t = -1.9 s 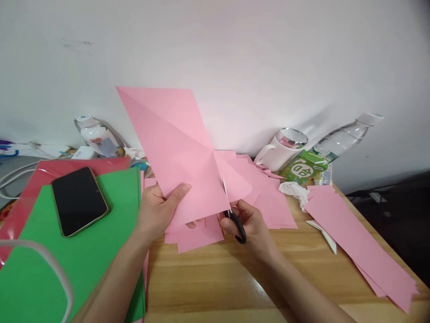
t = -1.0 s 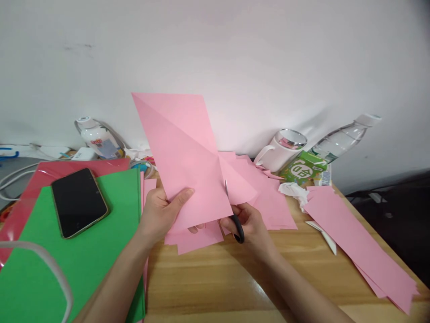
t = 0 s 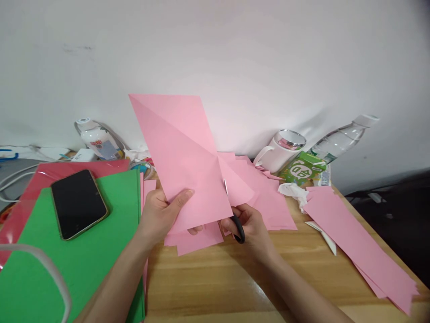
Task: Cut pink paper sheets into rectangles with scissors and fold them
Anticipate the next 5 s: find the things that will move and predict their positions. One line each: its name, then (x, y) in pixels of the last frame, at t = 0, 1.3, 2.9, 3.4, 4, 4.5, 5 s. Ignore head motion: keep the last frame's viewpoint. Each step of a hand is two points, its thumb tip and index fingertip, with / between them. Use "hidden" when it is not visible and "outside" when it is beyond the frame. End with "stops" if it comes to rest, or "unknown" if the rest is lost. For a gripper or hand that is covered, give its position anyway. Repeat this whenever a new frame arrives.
black-handled scissors: (232, 214) (235, 213) (236, 212) (237, 211) (237, 211) (227, 217) (249, 204)
creased pink paper sheet: (193, 162) (199, 165) (202, 168) (202, 167) (202, 169) (178, 170) (215, 204)
left hand: (196, 194)/(196, 211) (200, 196)/(200, 216) (202, 197)/(201, 221) (201, 198)/(202, 216) (200, 201)/(199, 213) (175, 186)/(178, 178) (187, 205)/(188, 198)
right hand: (217, 226)/(223, 214) (217, 224)/(226, 223) (221, 221)/(228, 222) (222, 221)/(234, 227) (224, 224)/(230, 225) (216, 233)/(216, 213) unknown

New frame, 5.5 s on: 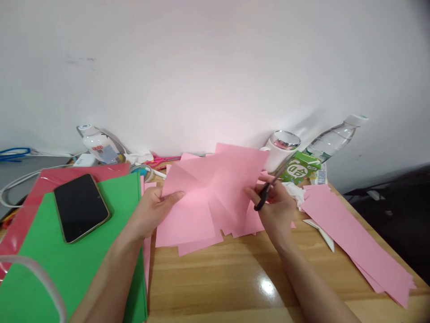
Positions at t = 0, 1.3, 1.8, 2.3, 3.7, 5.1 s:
black-handled scissors: (267, 190) (251, 193) (273, 190) (261, 192) (227, 220) (232, 215)
creased pink paper sheet: (214, 188) (177, 194) (204, 182) (206, 188) (205, 174) (199, 184)
left hand: (187, 194)/(185, 200) (175, 193)/(176, 184) (184, 194)/(182, 189) (183, 195)/(184, 191) (187, 187)/(186, 186) (194, 192)/(193, 190)
right hand: (248, 189)/(258, 179) (239, 196)/(240, 194) (247, 193)/(258, 182) (236, 198)/(244, 190) (218, 227)/(210, 221) (214, 228)/(212, 208)

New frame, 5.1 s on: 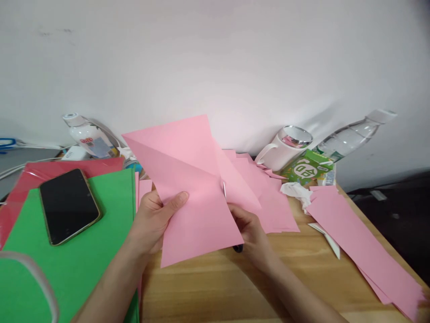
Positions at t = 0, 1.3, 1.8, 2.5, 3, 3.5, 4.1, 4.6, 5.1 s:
black-handled scissors: (234, 223) (228, 195) (228, 194) (229, 194) (229, 194) (228, 195) (231, 204) (233, 211) (235, 212)
creased pink paper sheet: (198, 187) (202, 192) (203, 192) (205, 194) (204, 196) (203, 196) (204, 197) stops
left hand: (192, 196)/(190, 193) (195, 198)/(194, 200) (196, 199)/(195, 199) (197, 201)/(195, 203) (196, 199)/(196, 201) (196, 201)/(196, 206) (198, 201)/(196, 205) (199, 203)/(197, 208) (201, 204)/(198, 207)

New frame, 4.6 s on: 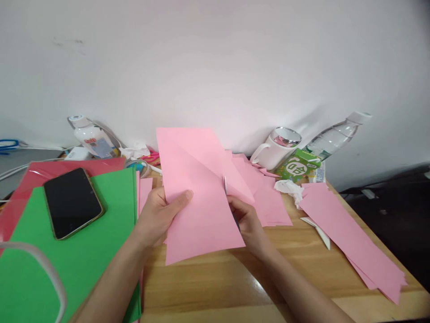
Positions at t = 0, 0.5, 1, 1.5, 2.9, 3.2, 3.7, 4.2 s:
black-handled scissors: (228, 202) (230, 203) (231, 204) (232, 207) (234, 208) (236, 202) (244, 192) (224, 203)
creased pink paper sheet: (202, 191) (202, 192) (200, 192) (201, 192) (199, 187) (193, 188) (180, 192) (182, 200)
left hand: (198, 194)/(195, 200) (199, 196)/(196, 199) (200, 195)/(197, 198) (200, 196)/(198, 199) (197, 195)/(198, 191) (193, 193)/(196, 190) (180, 190)/(171, 174) (171, 198)/(169, 178)
right hand: (212, 232)/(213, 209) (213, 228)/(212, 208) (213, 224)/(211, 206) (215, 224)/(212, 205) (215, 218)/(211, 202) (219, 208)/(217, 203) (239, 193)/(242, 182) (232, 207)/(226, 205)

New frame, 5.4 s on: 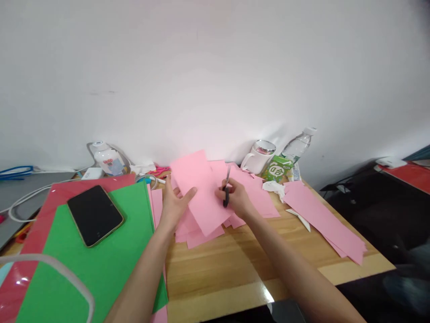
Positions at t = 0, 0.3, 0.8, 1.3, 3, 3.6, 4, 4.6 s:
black-handled scissors: (226, 188) (223, 191) (244, 186) (272, 170) (265, 169) (265, 181) stops
pink paper rectangle: (201, 191) (194, 208) (200, 214) (205, 215) stops
creased pink paper sheet: hidden (226, 179) (230, 193) (235, 187) (250, 207) (222, 199) (221, 193) (219, 187)
left hand: (192, 185)/(174, 172) (176, 192)/(163, 172) (195, 201)/(197, 195) (202, 206)/(198, 190) (228, 226)/(232, 195) (200, 192)/(206, 187) (203, 193)/(203, 194) (198, 192)/(200, 194)
right hand: (219, 190)/(223, 188) (225, 196)/(220, 190) (249, 192)/(243, 185) (261, 173)/(265, 169) (260, 171)/(261, 173) (255, 174)/(265, 171) (259, 173)/(247, 173) (251, 183)/(256, 178)

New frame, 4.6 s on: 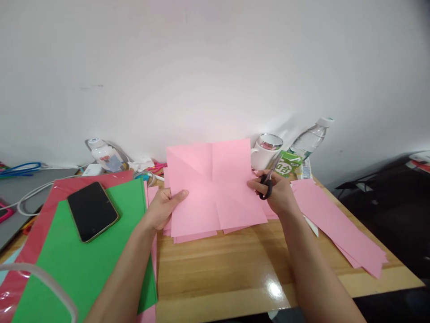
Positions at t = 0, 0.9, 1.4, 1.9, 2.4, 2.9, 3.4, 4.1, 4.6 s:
black-handled scissors: (267, 181) (215, 216) (221, 211) stops
creased pink paper sheet: (214, 187) hidden hidden hidden (188, 158) (187, 158) (187, 159) (190, 158) (190, 158)
right hand: (249, 183)/(256, 176) (212, 232)/(204, 213) (214, 225)/(206, 206) (215, 227)/(207, 207) (214, 225)/(207, 209) stops

